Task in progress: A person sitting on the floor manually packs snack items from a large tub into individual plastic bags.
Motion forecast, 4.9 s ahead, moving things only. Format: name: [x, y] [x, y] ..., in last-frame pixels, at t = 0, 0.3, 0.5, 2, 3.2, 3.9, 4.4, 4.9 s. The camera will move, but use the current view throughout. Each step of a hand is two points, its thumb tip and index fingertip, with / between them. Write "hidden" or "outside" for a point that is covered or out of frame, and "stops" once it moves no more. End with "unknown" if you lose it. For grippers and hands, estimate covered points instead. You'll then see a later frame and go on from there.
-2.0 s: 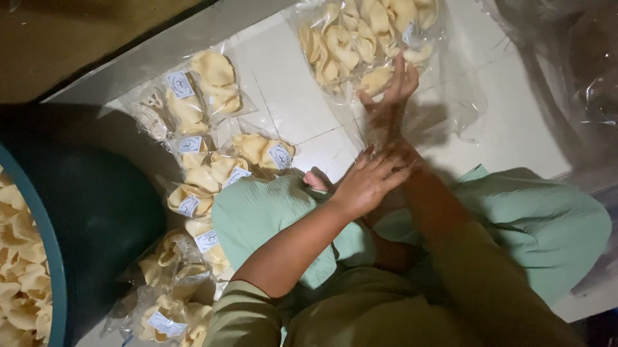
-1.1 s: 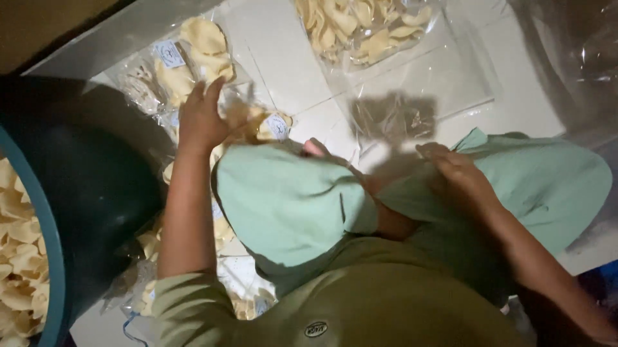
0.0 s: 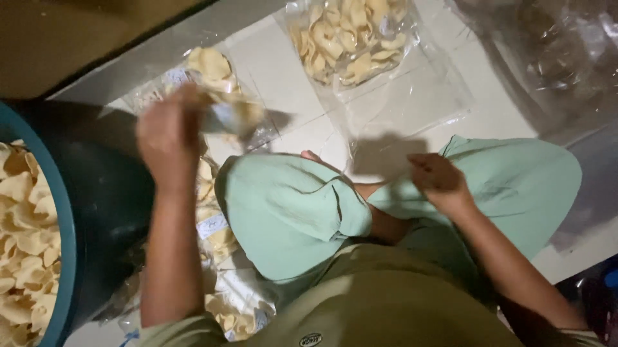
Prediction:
small labelled packet of chips: [228, 114] [365, 148] [376, 160] [374, 140] [437, 142] [388, 165] [418, 192] [386, 177]
small labelled packet of chips: [247, 116] [247, 116] [247, 116] [247, 116] [268, 96] [385, 209] [392, 211] [369, 202]
left hand: [203, 102]/[194, 84] [330, 141]/[326, 127] [346, 160]/[320, 149] [363, 145]/[356, 139] [290, 135]/[248, 74] [376, 223]/[377, 230] [379, 222]/[392, 207] [354, 196]/[341, 162]
right hand: [412, 170]/[411, 151] [376, 177]/[386, 128] [398, 168]/[402, 146] [428, 137]/[437, 108] [448, 134]/[484, 113] [406, 176]/[392, 144] [408, 199]/[393, 163] [411, 204]/[396, 167]

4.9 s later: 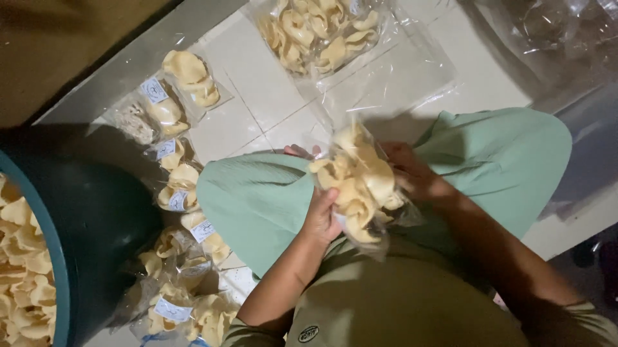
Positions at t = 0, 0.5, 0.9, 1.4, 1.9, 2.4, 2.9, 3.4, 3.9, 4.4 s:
small labelled packet of chips: [369, 166] [379, 172] [419, 148] [425, 132] [406, 116] [386, 101] [398, 81] [393, 76] [388, 69] [380, 71]
small labelled packet of chips: [350, 195] [375, 196] [410, 188] [425, 150] [401, 129] [398, 115] [395, 103] [394, 95] hidden hidden
left hand: [339, 189]/[325, 155] [386, 196]/[316, 149] [384, 141]/[364, 110] [368, 124]/[376, 103] [352, 96]/[372, 68] [373, 100]/[390, 74] [390, 138]/[390, 130] [373, 153]/[371, 145] [416, 74]/[421, 63] [430, 73]/[429, 75]
right hand: [398, 190]/[380, 154] [395, 206]/[387, 160] [428, 183]/[418, 161] [448, 145]/[427, 110] [426, 134]/[409, 92] [370, 116]/[390, 82] [391, 104]/[419, 75] [388, 92]/[409, 58] [402, 76]/[405, 52] [404, 71]/[404, 44]

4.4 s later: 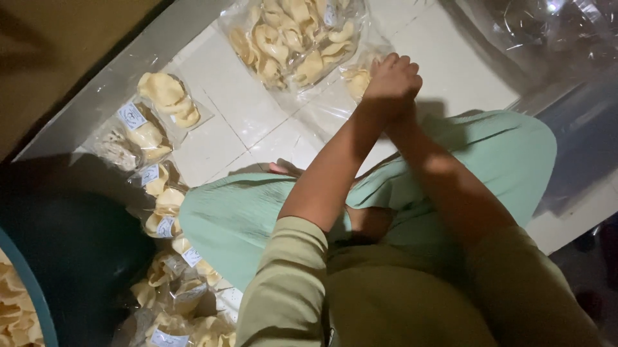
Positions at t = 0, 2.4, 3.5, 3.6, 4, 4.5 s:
small labelled packet of chips: [361, 81] [388, 54] [382, 40] [384, 41] [380, 51] [380, 51]
small labelled packet of chips: hidden [379, 76] [372, 64] [373, 66] [370, 83] [370, 83]
large clear plastic bag of chip packets: [321, 66] [325, 63] [325, 60] [326, 59] [327, 64] [314, 102]
left hand: [411, 82]/[410, 84] [354, 94]/[363, 79] [389, 96]/[368, 71] [367, 102]/[360, 85] [398, 143]/[383, 123] [178, 238]/[147, 235]
right hand: [385, 80]/[383, 53] [397, 101]/[396, 108] [397, 101]/[393, 99] [386, 105]/[387, 100] [396, 109]/[395, 106] [430, 128]/[448, 111]

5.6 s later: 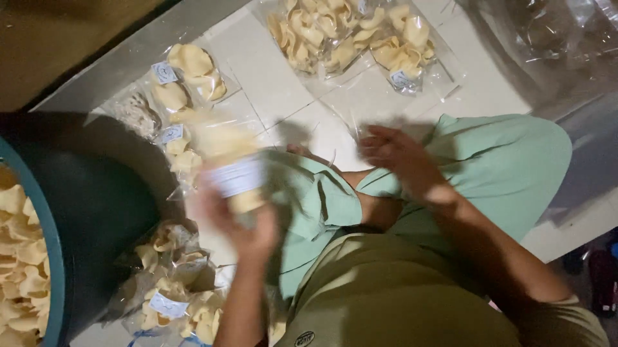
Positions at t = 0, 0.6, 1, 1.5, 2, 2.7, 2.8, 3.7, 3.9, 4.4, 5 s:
small labelled packet of chips: [232, 169] [355, 160] [387, 145] [416, 144] [416, 137] [405, 149] [391, 150] [410, 130] [398, 136] [407, 135] [380, 128]
small labelled packet of chips: [176, 193] [176, 193] [170, 191] [164, 189] [159, 187] [335, 117] [343, 122] [351, 159] [352, 162] [333, 144] [333, 142]
left hand: [251, 190]/[219, 187] [359, 196]/[331, 161] [190, 179]/[171, 168] [209, 193]/[183, 180] [151, 187]/[139, 196] [345, 124]/[310, 98] [352, 132]/[325, 102] [356, 164]/[342, 131] [361, 171]/[345, 131] [338, 144]/[327, 132] [339, 150]/[328, 137]
right hand: [388, 153]/[372, 129] [351, 161]/[352, 150] [394, 144]/[392, 137] [430, 137]/[419, 139] [430, 131]/[419, 130] [397, 143]/[381, 114] [402, 152]/[385, 120] [423, 128]/[411, 122] [400, 124]/[395, 136] [400, 128]/[386, 130] [376, 125]/[380, 135]

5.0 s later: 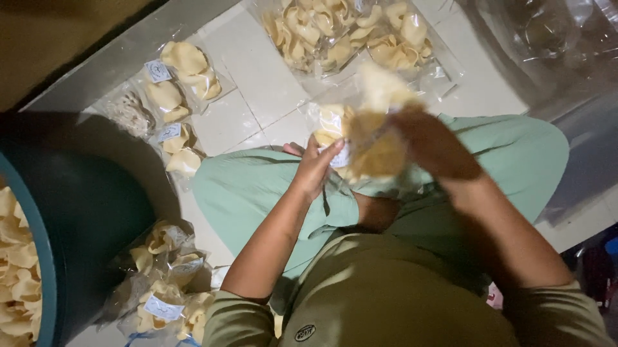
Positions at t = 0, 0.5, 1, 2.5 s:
small labelled packet of chips: [384, 125] [396, 184] [429, 189] [388, 104]
small labelled packet of chips: [336, 138] [371, 187] [400, 190] [379, 114]
left hand: [342, 147]/[331, 133] [380, 209]/[383, 208] [394, 200]/[404, 186] [359, 103]/[365, 80]
right hand: [381, 123]/[384, 133] [425, 145]/[415, 136] [494, 158]/[474, 142] [393, 119]/[393, 81]

